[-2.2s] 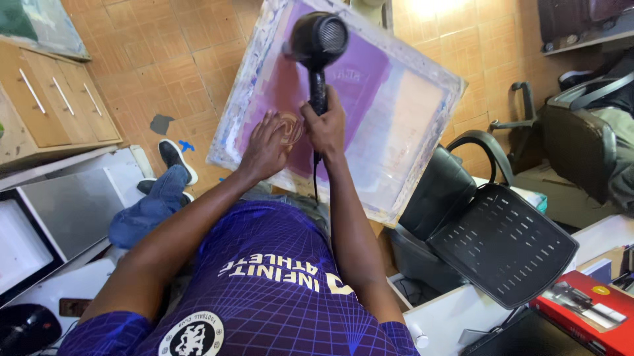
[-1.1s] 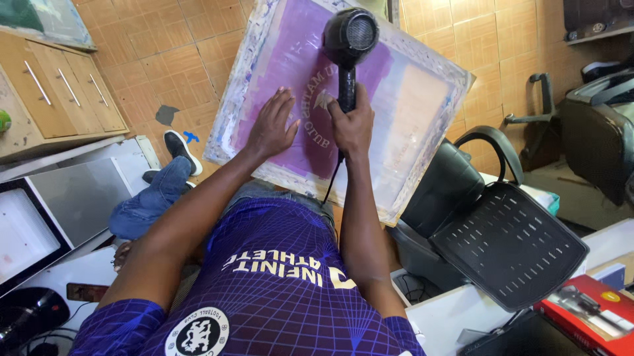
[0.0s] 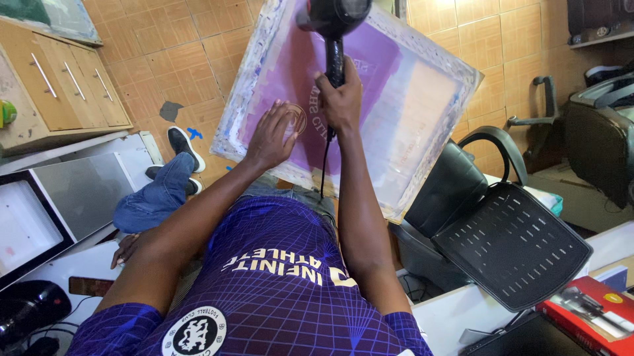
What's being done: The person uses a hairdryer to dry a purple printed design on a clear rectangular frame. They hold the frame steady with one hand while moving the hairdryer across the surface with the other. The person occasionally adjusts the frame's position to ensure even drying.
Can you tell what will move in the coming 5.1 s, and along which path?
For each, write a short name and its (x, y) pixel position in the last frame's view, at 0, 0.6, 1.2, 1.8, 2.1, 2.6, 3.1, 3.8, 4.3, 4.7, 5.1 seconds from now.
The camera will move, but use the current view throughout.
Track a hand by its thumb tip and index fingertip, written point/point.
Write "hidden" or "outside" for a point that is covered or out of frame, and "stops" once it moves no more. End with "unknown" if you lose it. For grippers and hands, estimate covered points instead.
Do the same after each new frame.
black hairdryer: (334, 22) (400, 92) (377, 113) (336, 130) (347, 159) (335, 173) (322, 156) (325, 180) (274, 146) (269, 141) (301, 162)
screen printing frame with purple design: (347, 97) (350, 99) (349, 106) (350, 110) (351, 108) (354, 108) (355, 108) (352, 110) stops
left hand: (295, 134)/(293, 110) (300, 134)/(284, 103) (309, 158)/(305, 129) (292, 158)/(289, 129) (297, 156)/(299, 130) (283, 148)/(287, 128) (264, 150)/(269, 130) (244, 146)/(249, 131) (235, 144)/(236, 129) (232, 142)/(232, 127) (247, 143)/(250, 128)
right hand: (318, 72)/(328, 68) (369, 131)/(377, 129) (348, 149)/(355, 148) (317, 172)/(324, 172) (329, 197)/(335, 194) (318, 212)/(325, 204) (311, 196)/(319, 184) (312, 215)/(322, 204) (275, 189)/(282, 171) (271, 185)/(279, 165) (297, 204)/(305, 187)

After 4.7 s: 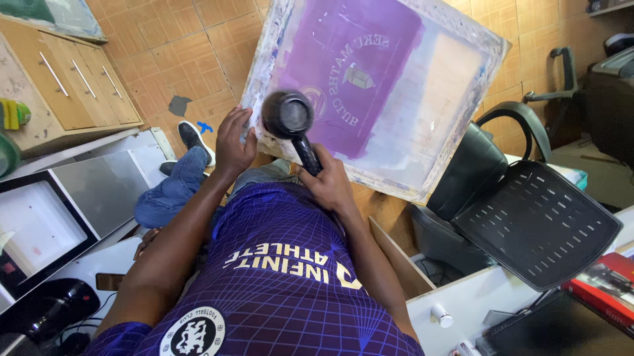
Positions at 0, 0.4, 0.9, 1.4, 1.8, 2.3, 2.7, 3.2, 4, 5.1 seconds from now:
black hairdryer: (291, 124) (325, 144) (306, 125) (350, 148) (376, 144) (364, 130) (384, 151) (358, 131) (375, 143) (391, 149)
left hand: (252, 128)/(251, 112) (267, 127)/(270, 111) (263, 127)/(264, 108) (291, 128)/(294, 111) (318, 135)/(300, 99) (316, 141)/(296, 105) (312, 142)/(296, 108) (314, 145)/(298, 111) (304, 139)/(284, 106) (320, 154)/(312, 118)
right hand: (296, 169)/(302, 148) (323, 187)/(330, 170) (307, 170)/(316, 154) (339, 189)/(348, 176) (354, 184)/(358, 182) (344, 172)/(350, 169) (364, 191)/(370, 184) (342, 172)/(352, 164) (354, 184)/(360, 177) (366, 186)/(371, 183)

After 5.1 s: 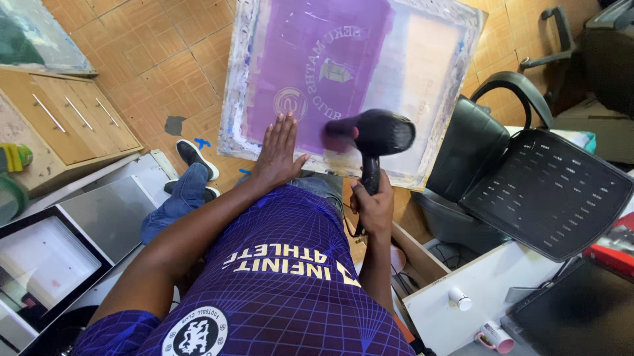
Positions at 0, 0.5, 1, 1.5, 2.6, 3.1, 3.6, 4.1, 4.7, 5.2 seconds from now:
black hairdryer: (375, 141) (397, 111) (383, 74) (351, 50) (352, 51) (352, 51) (356, 46) (376, 83) (452, 152) (466, 179)
left hand: (308, 155)/(296, 121) (299, 154)/(285, 120) (292, 153)/(273, 121) (290, 149)/(269, 120) (291, 151)/(270, 122) (291, 150)/(271, 122) (297, 143)/(277, 112) (313, 116)/(295, 84) (369, 155)/(369, 122) (386, 169)/(386, 139)
right hand: (356, 182)/(360, 178) (372, 154)/(378, 145) (361, 122)/(367, 111) (336, 107)/(342, 102) (336, 110)/(343, 106) (337, 109)/(344, 105) (339, 104)/(345, 97) (357, 133)/(362, 129) (423, 189)/(428, 186) (443, 213)/(447, 209)

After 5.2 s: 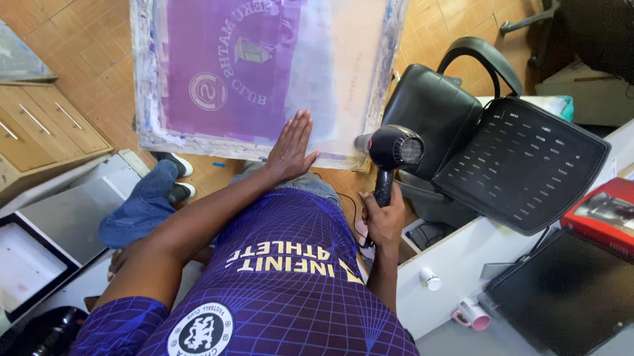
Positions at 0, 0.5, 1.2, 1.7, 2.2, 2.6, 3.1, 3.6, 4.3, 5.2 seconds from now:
black hairdryer: (390, 156) (396, 150) (411, 108) (416, 86) (440, 26) outside (414, 41) (409, 50) (411, 73) (396, 106)
left hand: (321, 152)/(313, 120) (337, 157)/(326, 127) (345, 147)/(333, 116) (334, 140)/(318, 105) (355, 132)/(333, 103) (353, 137)/(332, 108) (352, 139)/(330, 110) (351, 144)/(331, 116) (349, 138)/(329, 110) (347, 135)/(336, 121)
right hand: (368, 194)/(373, 190) (379, 191)/(383, 189) (392, 154)/(394, 147) (389, 133)/(393, 126) (416, 82)/(421, 78) (421, 40)/(428, 36) (402, 95)/(407, 93) (396, 102)/(404, 103) (395, 120)/(404, 122) (389, 150)/(397, 148)

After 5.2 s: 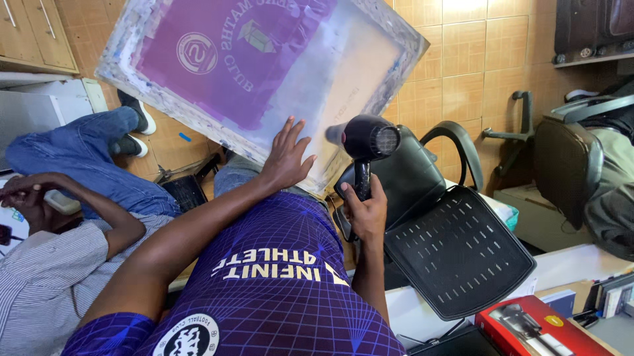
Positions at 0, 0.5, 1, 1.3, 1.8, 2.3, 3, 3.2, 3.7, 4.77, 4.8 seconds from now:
black hairdryer: (366, 146) (347, 131) (346, 131) (334, 121) (301, 93) (290, 116) (387, 99) (398, 105) (397, 106) (407, 99) (410, 97)
left hand: (313, 156)/(308, 138) (297, 148)/(289, 122) (294, 146)/(285, 120) (291, 142)/(286, 123) (272, 142)/(259, 118) (275, 145)/(241, 113) (291, 138)/(269, 103) (298, 140)/(278, 104) (304, 145)/(286, 109) (294, 147)/(273, 113) (294, 147)/(272, 113)
right hand: (343, 184)/(351, 186) (331, 172)/(339, 173) (332, 169)/(340, 170) (320, 164)/(333, 164) (298, 144)/(309, 131) (293, 165)/(301, 148) (359, 143)/(367, 143) (370, 145)/(377, 148) (367, 144)/(375, 149) (379, 137)/(386, 141) (381, 137)/(388, 140)

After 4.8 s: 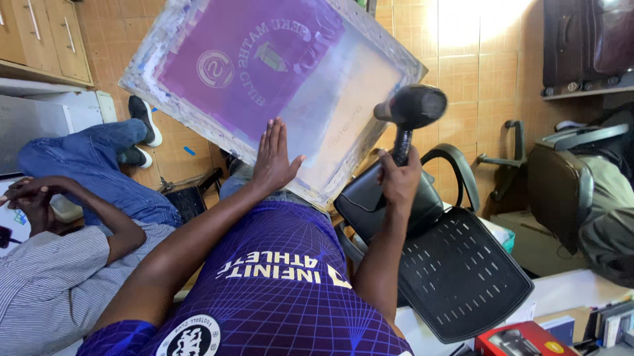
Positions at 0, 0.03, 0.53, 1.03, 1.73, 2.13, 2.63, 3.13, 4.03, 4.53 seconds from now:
black hairdryer: (411, 115) (414, 113) (439, 74) (426, 87) (428, 81) (423, 62) (394, 81) (381, 89) (338, 76) (306, 48)
screen printing frame with purple design: (277, 75) (277, 74) (278, 75) (276, 74) (277, 75) (276, 74) (275, 75) (276, 67) stops
left hand: (302, 158)/(284, 125) (301, 158)/(282, 125) (298, 159)/(281, 127) (297, 159)/(280, 127) (293, 154)/(281, 125) (292, 155)/(282, 127) (289, 157)/(282, 128) (267, 130)/(261, 98) (292, 115)/(288, 72) (261, 98)/(254, 66)
right hand: (384, 149)/(391, 153) (386, 149)/(393, 152) (405, 113)/(412, 112) (394, 126)/(402, 124) (391, 118)/(400, 117) (389, 105)/(398, 105) (362, 121)/(370, 124) (343, 123)/(351, 128) (308, 116)/(325, 116) (282, 94)/(301, 86)

